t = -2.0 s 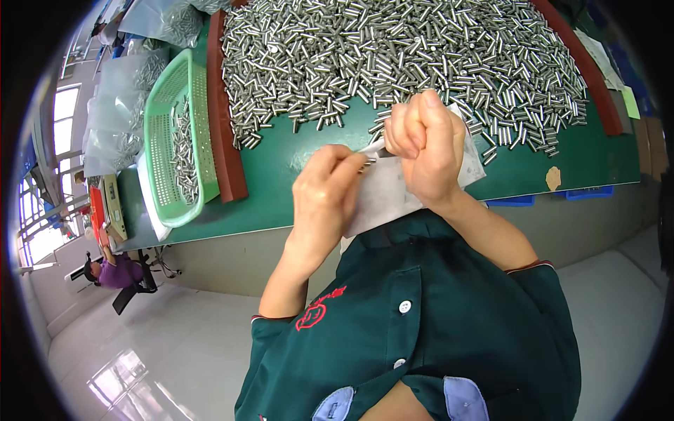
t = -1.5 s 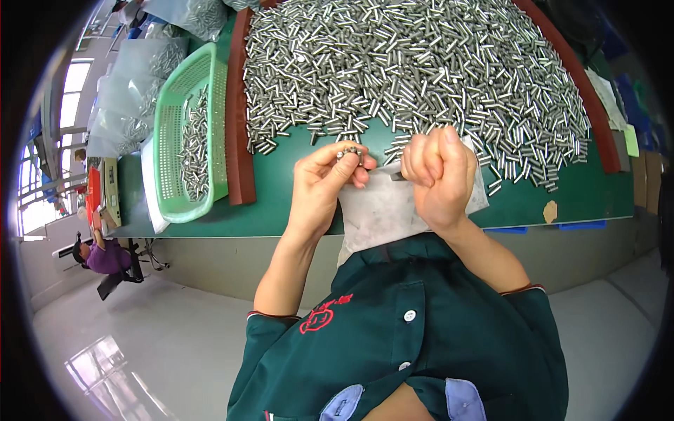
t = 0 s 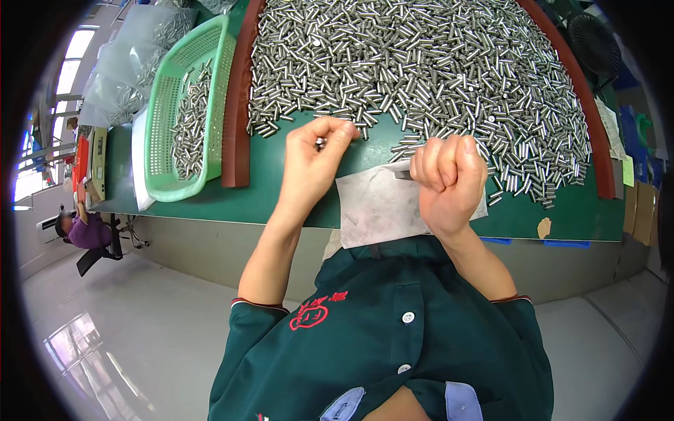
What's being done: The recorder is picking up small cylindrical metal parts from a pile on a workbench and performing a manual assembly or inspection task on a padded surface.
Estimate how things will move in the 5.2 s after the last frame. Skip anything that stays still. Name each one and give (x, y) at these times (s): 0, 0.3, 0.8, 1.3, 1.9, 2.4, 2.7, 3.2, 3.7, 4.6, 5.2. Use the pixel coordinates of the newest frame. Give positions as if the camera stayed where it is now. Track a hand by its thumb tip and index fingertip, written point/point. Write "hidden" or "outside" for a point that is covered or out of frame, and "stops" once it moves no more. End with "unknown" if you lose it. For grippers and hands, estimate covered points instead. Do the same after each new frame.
small metal pin: (364, 134) (370, 130) (346, 121) (331, 118) hidden hidden hidden hidden hidden hidden hidden
left hand: (345, 126)/(349, 132) (360, 129)/(360, 121) (340, 123)/(349, 120) (320, 116)/(331, 118) (373, 133)/(355, 134) (364, 133)/(367, 131) (360, 133)/(371, 127) (351, 124)/(367, 117) (362, 123)/(355, 131) (382, 128)/(353, 133) (372, 125)/(363, 127)
right hand: (465, 139)/(449, 179) (462, 137)/(449, 179) (459, 140)/(448, 180) (461, 140)/(449, 179) (461, 139)/(448, 180) (461, 138)/(448, 182) (458, 137)/(448, 180) (459, 137)/(449, 180) (458, 136)/(449, 178) (456, 137)/(445, 178) (451, 137)/(444, 179)

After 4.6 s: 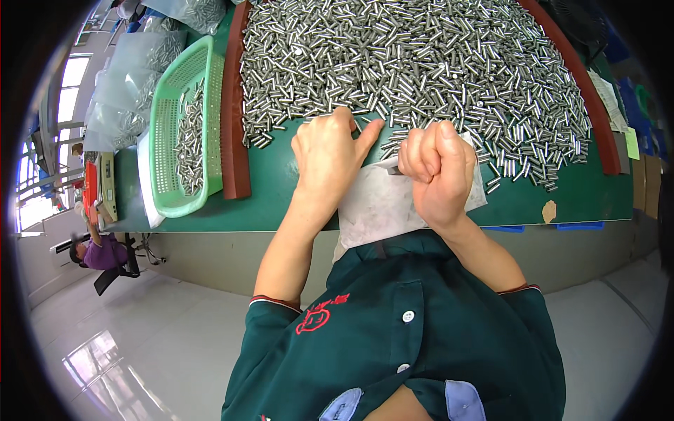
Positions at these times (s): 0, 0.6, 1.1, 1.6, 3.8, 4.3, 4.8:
small metal pin: hidden hidden hidden hidden (347, 107) (363, 122) (358, 119)
left hand: (371, 127)/(343, 135) (361, 126)/(353, 128) (350, 119)/(355, 123) (356, 130)/(360, 120) (334, 106)/(341, 106) (363, 131)/(360, 120) (351, 121)/(363, 110)

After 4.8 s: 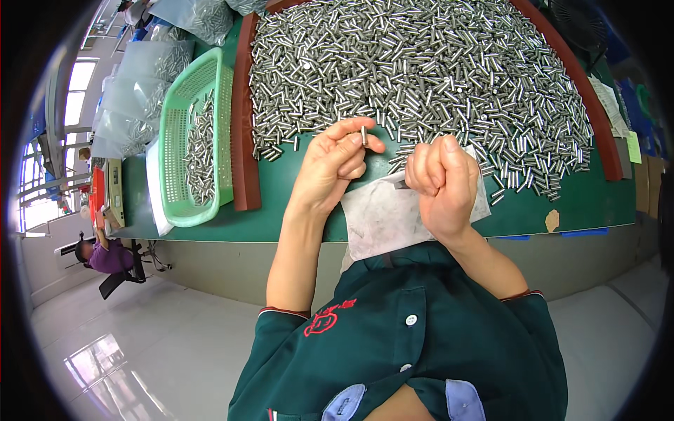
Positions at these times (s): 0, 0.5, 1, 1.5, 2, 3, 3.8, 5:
small metal pin: hidden hidden hidden hidden (365, 142) (345, 143) hidden hidden
left hand: (358, 137)/(369, 126) (321, 125)/(335, 143) (346, 138)/(354, 128) (352, 136)/(354, 129) (361, 145)/(363, 142) (330, 136)/(347, 131) (367, 146)/(363, 143) (330, 138)/(345, 143)

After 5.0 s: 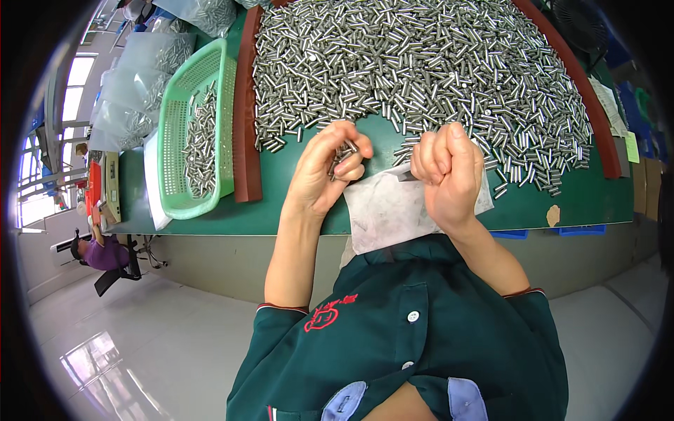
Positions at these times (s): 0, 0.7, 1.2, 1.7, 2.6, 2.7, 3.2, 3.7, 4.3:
small metal pin: hidden hidden (359, 139) (353, 139) (278, 133) (296, 133) (305, 136) (309, 135) (304, 141)
left hand: (336, 128)/(352, 134) (360, 133)/(343, 138) (349, 139)/(351, 141) (342, 134)/(356, 130) (260, 127)/(270, 129) (282, 126)/(291, 130) (291, 126)/(300, 137) (287, 128)/(302, 137) (279, 135)/(299, 144)

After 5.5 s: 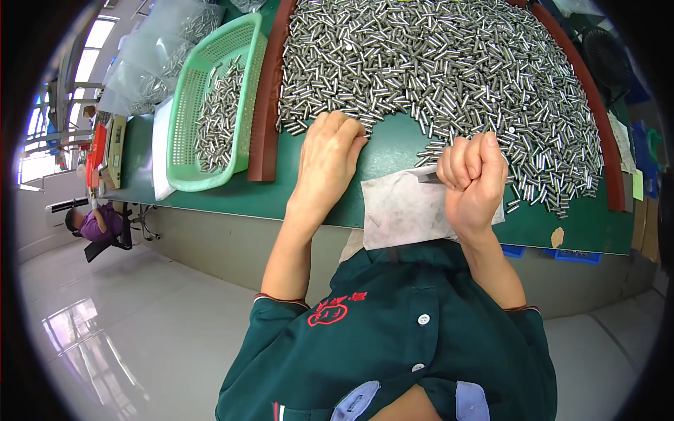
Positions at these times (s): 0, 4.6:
left hand: (358, 141)/(356, 133) (328, 130)/(340, 112)

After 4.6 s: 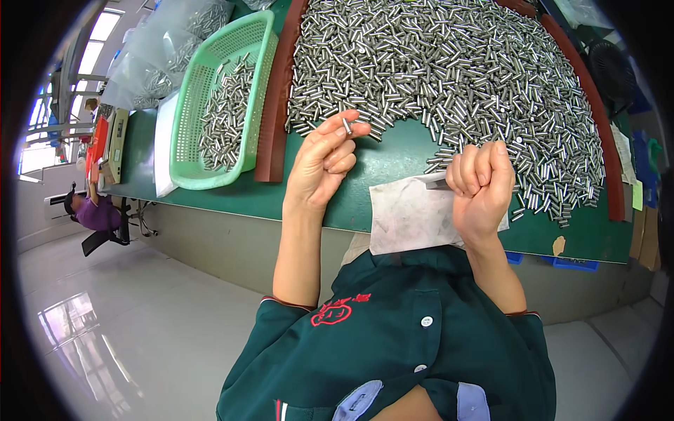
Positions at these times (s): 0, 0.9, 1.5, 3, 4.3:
small metal pin: (347, 126) (338, 153) hidden hidden hidden
left hand: (339, 132)/(351, 115) (327, 128)/(333, 114) (375, 135)/(351, 139) (361, 119)/(342, 139) (360, 126)/(357, 119)

